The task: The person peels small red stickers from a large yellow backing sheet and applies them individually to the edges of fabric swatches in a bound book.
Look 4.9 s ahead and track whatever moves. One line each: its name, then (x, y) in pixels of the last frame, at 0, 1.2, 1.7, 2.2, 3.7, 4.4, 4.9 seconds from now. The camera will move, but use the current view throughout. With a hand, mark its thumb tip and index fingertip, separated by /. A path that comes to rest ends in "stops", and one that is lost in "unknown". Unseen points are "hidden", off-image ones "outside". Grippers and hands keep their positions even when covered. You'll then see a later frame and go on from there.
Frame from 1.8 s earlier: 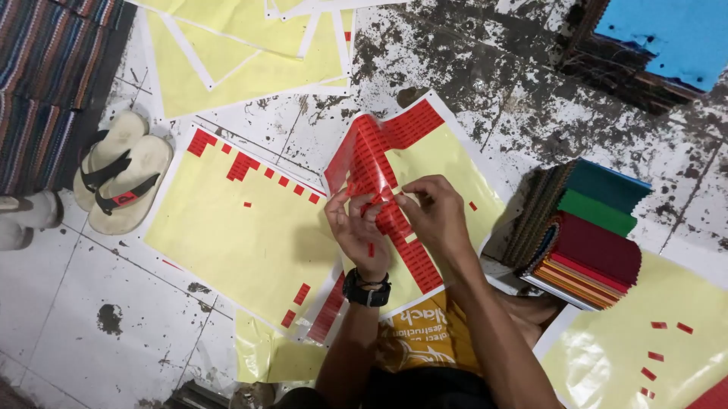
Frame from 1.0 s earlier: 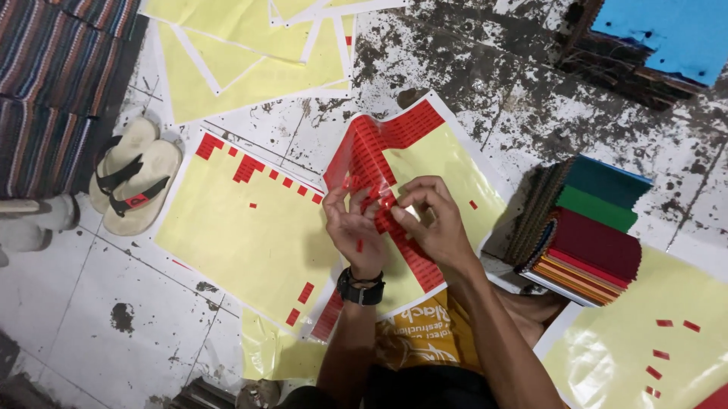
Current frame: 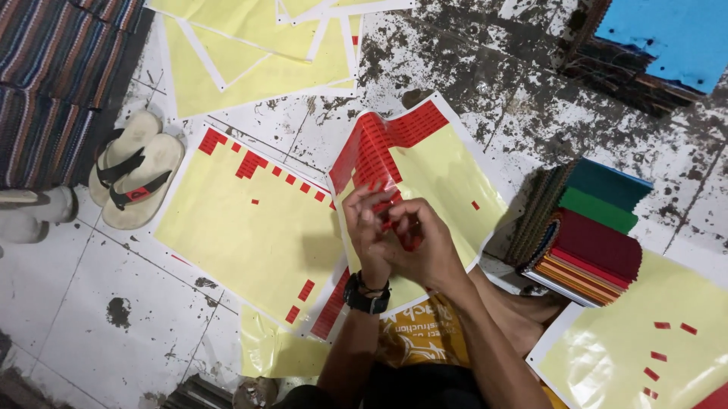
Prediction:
multicolored fabric swatch book: (580, 231) (580, 231) (580, 231) (593, 227) (608, 219) (600, 223) (585, 225)
small red sticker: hidden (594, 201) (601, 163) hidden hidden hidden hidden
left hand: (364, 210)/(366, 187) (495, 213)/(489, 188) (562, 176)/(568, 168) (569, 163)/(594, 159) (595, 160)/(614, 144) (563, 162)/(594, 152) (572, 160)/(602, 145)
right hand: (376, 251)/(392, 214) (600, 220)/(604, 218) (615, 173)/(606, 175) (610, 167)/(603, 171) (611, 173)/(605, 172) (605, 165)/(601, 171) (600, 169)/(606, 157)

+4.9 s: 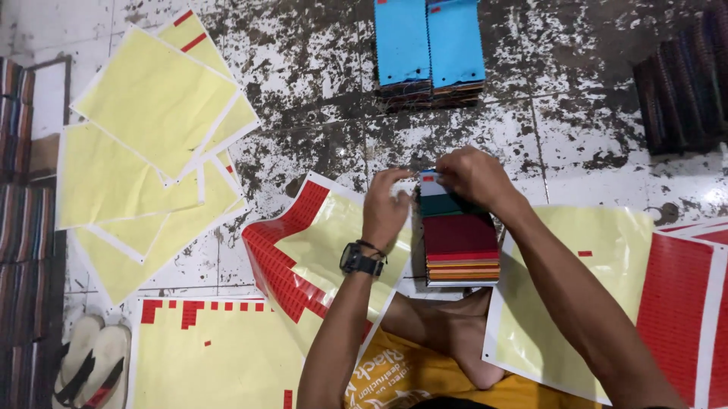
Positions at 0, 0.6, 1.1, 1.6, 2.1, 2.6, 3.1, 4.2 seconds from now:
small red sticker: hidden (417, 191) (428, 178) hidden hidden hidden hidden hidden
small red sticker: hidden hidden hidden hidden (396, 189) (416, 193) (423, 184) hidden
left hand: (400, 194)/(410, 174) (402, 185)/(405, 166) (398, 193)/(404, 183) (415, 191)/(425, 182) (390, 188)/(396, 171) (403, 185)/(405, 167) (395, 193)/(404, 187) (394, 196)/(405, 185)
right hand: (443, 182)/(441, 172) (433, 194)/(432, 196) (435, 182)/(437, 184) (440, 182)/(440, 163) (444, 175)/(450, 179) (430, 199)/(429, 202) (430, 186)/(434, 191) (438, 180)/(442, 179)

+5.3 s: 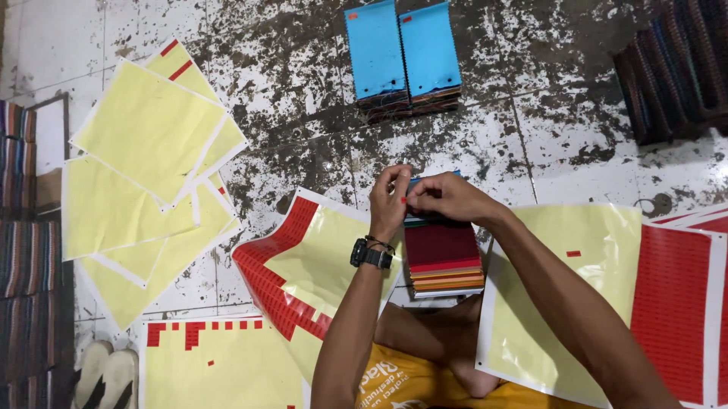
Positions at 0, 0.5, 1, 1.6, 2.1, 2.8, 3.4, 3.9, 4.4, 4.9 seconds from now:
small red sticker: hidden hidden hidden hidden (389, 206) (418, 185) (414, 193) hidden hidden hidden
left hand: (408, 172)/(412, 169) (370, 184)/(373, 180) (392, 202)/(400, 195) (370, 195)/(379, 184) (389, 167)/(406, 160) (375, 182)/(378, 175) (387, 205)/(396, 199) (400, 207)/(412, 195) (382, 210)/(390, 194) (413, 197)/(418, 193)
right hand: (413, 205)/(411, 209) (419, 195)/(420, 197) (419, 193)/(424, 193) (427, 187)/(427, 185) (412, 215)/(407, 210) (427, 190)/(425, 189) (423, 198)/(424, 197) (428, 199)/(430, 195) (442, 189)/(439, 188) (442, 219)/(443, 212)

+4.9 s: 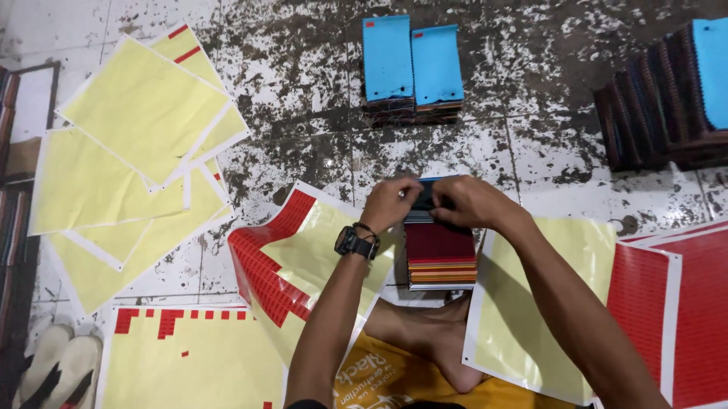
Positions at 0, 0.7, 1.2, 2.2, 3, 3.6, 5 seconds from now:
yellow backing sheet with red stickers: (311, 267) (311, 267) (311, 267) (311, 267) (311, 278) (334, 290) (319, 289)
left hand: (416, 192)/(420, 189) (418, 214)/(419, 204) (420, 214)/(422, 204) (267, 278)/(268, 271) (262, 246)/(228, 229) (278, 271)/(244, 266) (289, 298)/(269, 284)
right hand: (442, 214)/(443, 208) (428, 217)/(436, 219) (425, 225)/(438, 222) (298, 255)/(299, 259) (289, 301)/(303, 254) (294, 290)/(306, 268) (286, 291)/(285, 282)

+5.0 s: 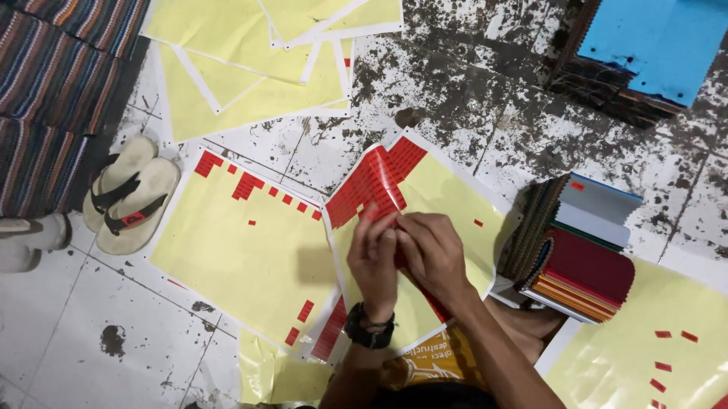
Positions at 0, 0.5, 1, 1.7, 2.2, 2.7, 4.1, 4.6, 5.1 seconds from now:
left hand: (388, 233)/(371, 207) (379, 225)/(344, 202) (391, 234)/(351, 206) (356, 228)/(327, 204) (377, 223)/(321, 205) (376, 226)/(329, 208) (337, 224)/(322, 203) (333, 232)/(324, 210) (331, 216)/(320, 197)
right hand: (398, 229)/(399, 219) (396, 212)/(403, 205) (396, 221)/(397, 216) (410, 196)/(410, 200) (390, 208)/(404, 195) (377, 201)/(389, 193) (375, 219)/(381, 211) (376, 195)/(384, 191) (383, 229)/(383, 231)

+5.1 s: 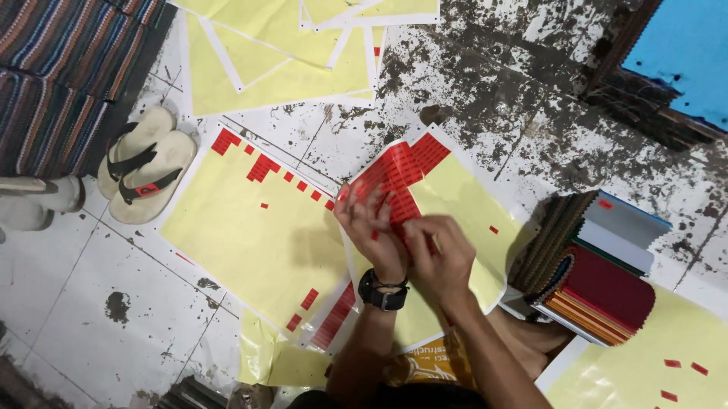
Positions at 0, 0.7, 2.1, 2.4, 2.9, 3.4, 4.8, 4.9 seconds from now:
yellow backing sheet with red stickers: (427, 233) (417, 219) stops
multicolored fabric swatch book: (591, 265) (591, 265) (591, 265) (591, 265) (591, 265) (591, 265) (590, 249) (589, 252)
small red sticker: hidden (442, 217) (702, 259) (724, 300) (666, 283) (622, 270) (635, 177) (628, 170)
left hand: (356, 205)/(346, 186) (423, 258)/(398, 189) (690, 259)/(711, 251) (726, 299)/outside (705, 309)/(727, 279) (601, 267)/(637, 259) (578, 192)/(594, 177) (576, 194)/(590, 180)
right hand: (408, 224)/(408, 226) (405, 274)/(418, 263) (674, 334)/(699, 328) (720, 314)/(727, 305) (678, 290)/(685, 276) (619, 280)/(616, 274) (622, 210)/(642, 186) (624, 208)/(635, 181)

